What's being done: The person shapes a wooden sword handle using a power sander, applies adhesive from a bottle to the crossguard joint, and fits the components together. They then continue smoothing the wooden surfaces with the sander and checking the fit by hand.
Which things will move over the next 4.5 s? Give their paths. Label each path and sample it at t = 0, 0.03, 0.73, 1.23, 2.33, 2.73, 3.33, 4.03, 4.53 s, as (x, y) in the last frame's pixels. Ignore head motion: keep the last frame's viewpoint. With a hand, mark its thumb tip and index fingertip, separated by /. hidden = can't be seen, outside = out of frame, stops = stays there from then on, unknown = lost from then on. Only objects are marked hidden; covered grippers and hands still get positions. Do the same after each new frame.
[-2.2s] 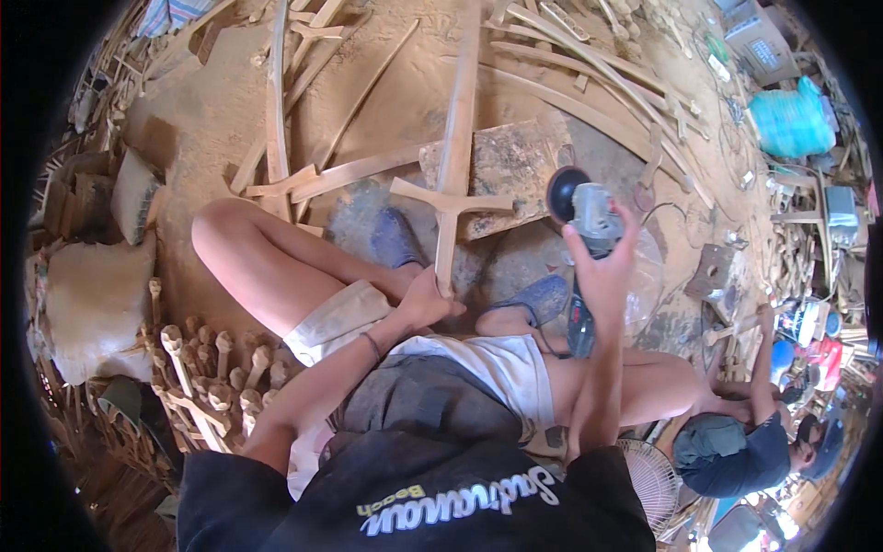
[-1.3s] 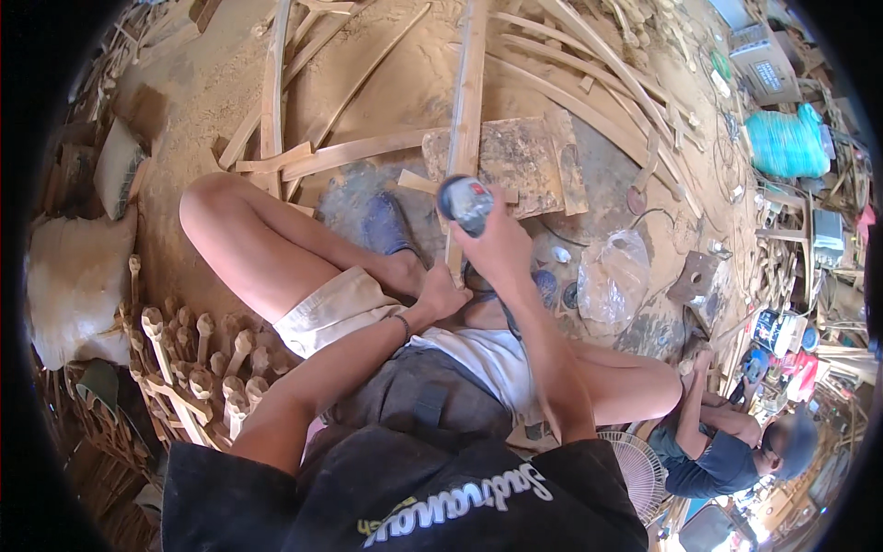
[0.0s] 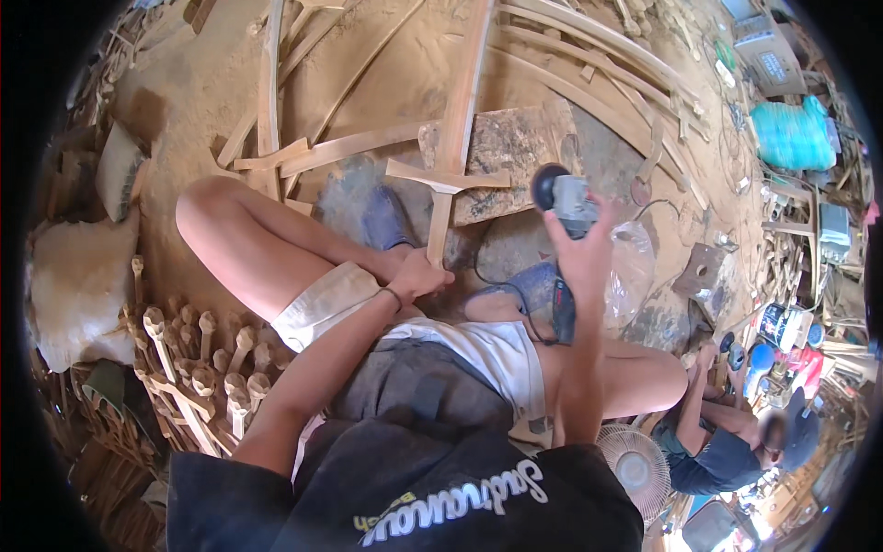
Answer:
wooden sword with crossguard: (458, 121) (458, 120) (454, 122) (473, 129) (331, 127) (334, 120) (324, 111) (316, 115) (317, 118)
angle grinder with sanding disc: (570, 241) (563, 240) (491, 218) (605, 272) (536, 261) (526, 260) (535, 260) (528, 257) (527, 255)
left hand: (454, 275)/(448, 273) (455, 274)/(447, 274) (453, 275)/(446, 270) (456, 141)/(415, 123) (302, 97)/(293, 114) (308, 87)/(302, 104) (298, 82)/(295, 94) (292, 89)/(301, 95) (298, 93)/(300, 103)
right hand: (556, 215)/(601, 196) (546, 214)/(590, 193) (462, 205)/(498, 171) (613, 237)/(639, 240) (521, 236)/(560, 219) (507, 240)/(547, 219) (519, 237)/(555, 222) (511, 235)/(549, 216) (512, 234)/(548, 217)

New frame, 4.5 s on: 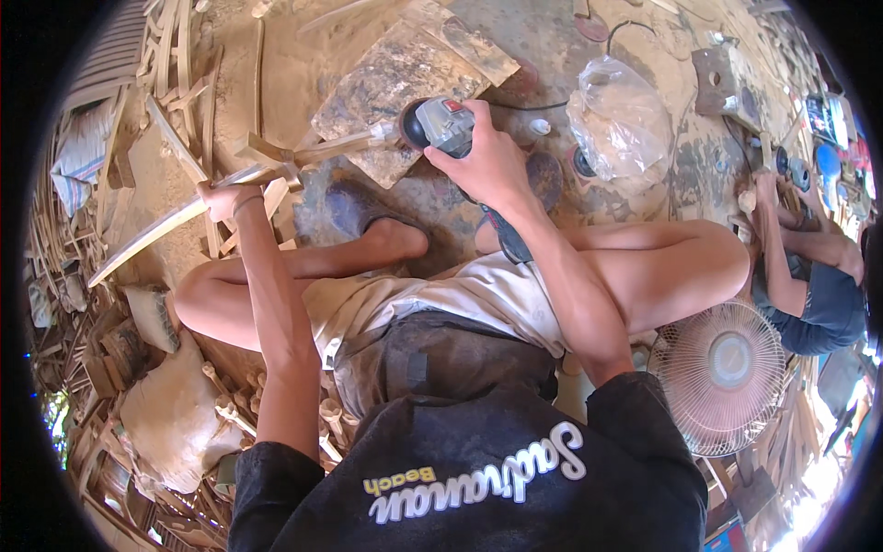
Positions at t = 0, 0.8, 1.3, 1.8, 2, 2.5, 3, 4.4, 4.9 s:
wooden sword with crossguard: (229, 184) (246, 187) (268, 189) (274, 187) (268, 192) (232, 217) (222, 226) (272, 203) (265, 201)
angle grinder with sanding disc: (469, 163) (475, 158) (500, 147) (512, 146) (507, 143) (475, 154) (433, 172) (519, 143) (524, 139)
left hand: (204, 180)/(215, 182) (222, 181)/(236, 190) (251, 181)/(264, 191) (341, 139)/(308, 121) (366, 146)/(369, 122) (320, 177)/(310, 146) (325, 177)/(316, 150) (263, 182)/(240, 197) (257, 188)/(247, 208)
right hand: (433, 153)/(469, 111) (439, 144)/(475, 108) (467, 129)/(504, 96) (479, 121)/(515, 94) (474, 118)/(513, 91) (434, 156)/(470, 95) (401, 182)/(430, 109) (481, 111)/(519, 83) (489, 104)/(530, 81)

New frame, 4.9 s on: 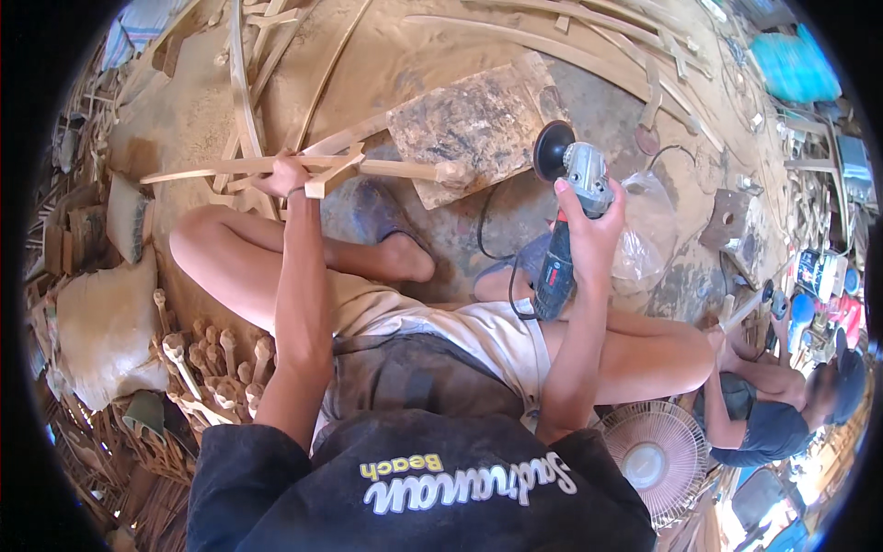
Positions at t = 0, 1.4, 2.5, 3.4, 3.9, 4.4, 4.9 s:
wooden sword with crossguard: (292, 164) (354, 61) (292, 67) (303, 69) (274, 102) (277, 105) (277, 123)
angle grinder with sanding disc: (573, 224) hidden (511, 220) (514, 221) (517, 222) (511, 221) (520, 223)
left hand: (290, 147)/(270, 162) (337, 22)/(287, 26) (294, 34)/(247, 48) (291, 46)/(251, 54) (266, 79)/(236, 94) (267, 87)/(241, 99) (229, 131)/(241, 119)

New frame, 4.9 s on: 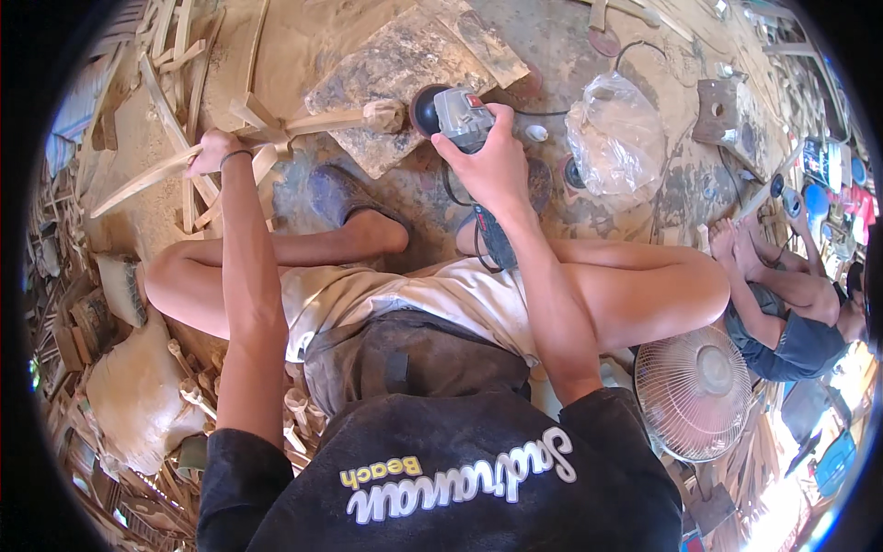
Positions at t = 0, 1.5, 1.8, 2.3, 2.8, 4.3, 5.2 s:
wooden sword with crossguard: (226, 144) (159, 118) (153, 122) (151, 132) (184, 81) (348, 53) (328, 50)
angle grinder with sanding disc: (476, 163) (530, 152) (522, 157) (519, 155) (529, 158) (560, 136) (564, 139)
left hand: (184, 168)/(192, 153) (165, 98)/(157, 106) (137, 102)/(152, 102) (145, 113)/(144, 123) (204, 64)/(177, 75) (311, 151)/(294, 152) (315, 174)/(321, 165)
right hand: (439, 141)/(489, 113) (503, 116)/(551, 106) (495, 123)/(541, 109) (490, 124)/(535, 108) (506, 115)/(552, 105) (559, 88)/(599, 85) (564, 87)/(605, 85)

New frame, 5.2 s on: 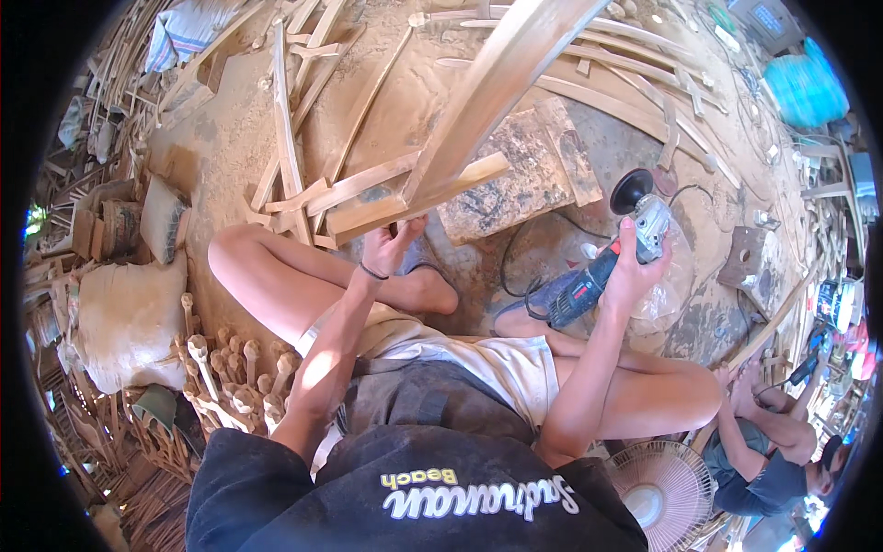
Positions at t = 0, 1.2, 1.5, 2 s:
wooden sword with crossguard: (462, 124) (479, 125) (498, 94) (515, 116)
left hand: (414, 222)/(420, 217) (430, 199)/(409, 182) (418, 177)/(393, 160) (466, 255)/(472, 216)

